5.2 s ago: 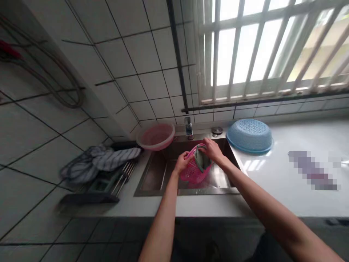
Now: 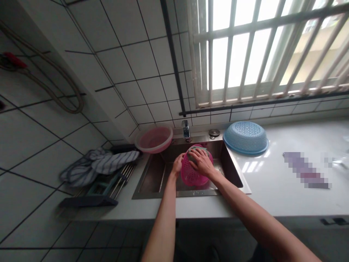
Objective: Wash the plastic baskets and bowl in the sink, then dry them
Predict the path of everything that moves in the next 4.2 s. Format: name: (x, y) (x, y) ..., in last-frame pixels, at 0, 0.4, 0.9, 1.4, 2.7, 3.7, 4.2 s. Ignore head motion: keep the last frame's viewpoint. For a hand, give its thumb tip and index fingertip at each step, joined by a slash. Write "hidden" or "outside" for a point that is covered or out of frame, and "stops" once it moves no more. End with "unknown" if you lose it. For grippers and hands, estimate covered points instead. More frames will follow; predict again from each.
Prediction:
green dishcloth: (196, 154) (193, 162) (195, 160) (192, 161) (196, 158) (189, 158) (191, 160)
left hand: (184, 156)/(187, 156) (183, 151)/(188, 159) (188, 153)/(190, 158) (185, 154)/(188, 157) (184, 157)/(186, 159) (177, 154)/(180, 162) (184, 156)/(186, 156)
right hand: (189, 162)/(187, 153) (195, 155)/(191, 152) (196, 155)/(193, 149) (190, 161)/(186, 154) (194, 157)/(192, 151) (186, 166)/(180, 161) (188, 166)/(184, 161)

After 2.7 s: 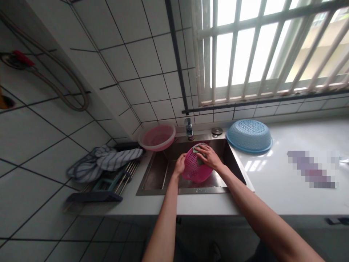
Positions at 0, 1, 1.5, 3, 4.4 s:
green dishcloth: (199, 155) (192, 155) (194, 157) (189, 162) (192, 164)
left hand: (187, 154)/(189, 157) (180, 151)/(183, 160) (187, 154)/(189, 154) (181, 153)/(184, 155) (184, 154)/(187, 153)
right hand: (197, 154)/(195, 149) (189, 163)/(183, 158) (191, 163)/(187, 158) (186, 168)/(181, 159) (190, 162)/(187, 154)

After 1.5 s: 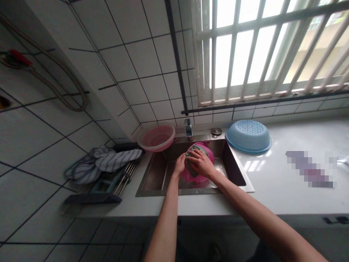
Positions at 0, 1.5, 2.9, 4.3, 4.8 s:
green dishcloth: (194, 158) (189, 163) (192, 165) (199, 151) (190, 162)
left hand: (186, 154)/(189, 154) (180, 154)/(184, 156) (184, 154)/(187, 154) (191, 152)/(192, 158) (180, 149)/(183, 160)
right hand: (191, 163)/(186, 158) (186, 169)/(181, 160) (190, 162)/(187, 154) (198, 155)/(197, 149) (191, 161)/(188, 154)

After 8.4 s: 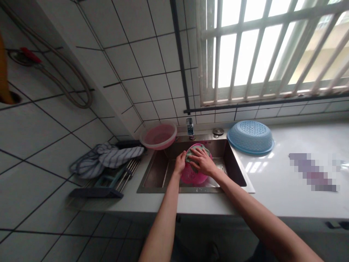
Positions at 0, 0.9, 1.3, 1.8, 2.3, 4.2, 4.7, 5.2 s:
green dishcloth: (195, 156) (197, 159) (192, 161) (197, 156) (202, 154) (186, 152) (192, 150) (209, 151)
right hand: (191, 162)/(187, 157) (196, 155)/(194, 149) (192, 161)/(188, 155) (197, 154)/(195, 150) (202, 150)/(202, 146) (184, 167)/(180, 154) (188, 158)/(185, 153) (208, 145)/(203, 149)

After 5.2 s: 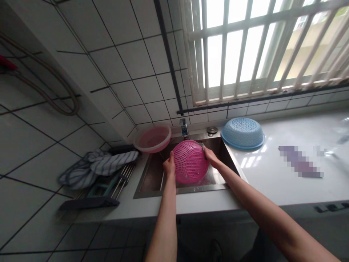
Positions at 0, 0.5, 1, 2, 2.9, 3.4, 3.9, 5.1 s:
pink perforated basket: (190, 162) (179, 157) (147, 150) (152, 135) stops
green dishcloth: (204, 151) (205, 167) (206, 160) (203, 165) (238, 134) (259, 114) (219, 144) (206, 147)
blue perforated basket: (243, 132) (243, 132) (243, 132) (243, 132) (247, 128) (239, 98) (207, 159) (190, 159)
left hand: (172, 152)/(176, 160) (160, 155)/(167, 158) (130, 170)/(135, 166) (167, 141)/(161, 138) (174, 158)/(175, 160) (174, 158)/(175, 160) (172, 156)/(173, 158) (182, 122)/(185, 118)
right hand: (203, 145)/(199, 149) (200, 162)/(203, 165) (200, 151)/(205, 156) (199, 167)/(202, 168) (239, 136)/(238, 135) (249, 114)/(257, 113) (217, 147)/(217, 145) (204, 148)/(205, 146)

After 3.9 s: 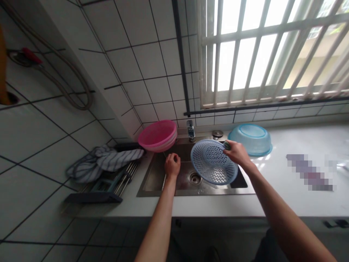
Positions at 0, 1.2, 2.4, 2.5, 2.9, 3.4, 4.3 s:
green dishcloth: (226, 147) (211, 150) (208, 153) (207, 152) (210, 153) stops
blue perforated basket: (214, 162) (195, 161) (198, 168) (196, 169) (198, 166) (198, 168) (195, 166)
left hand: (177, 157)/(178, 158) (190, 123)/(193, 119) (189, 161)/(188, 151) (186, 160)/(188, 153) (188, 159)/(186, 151) (186, 160)/(185, 154) (183, 157)/(184, 153)
right hand: (224, 150)/(224, 149) (209, 150)/(210, 149) (209, 155)/(207, 152) (207, 156)/(206, 152) (209, 154)/(207, 153) stops

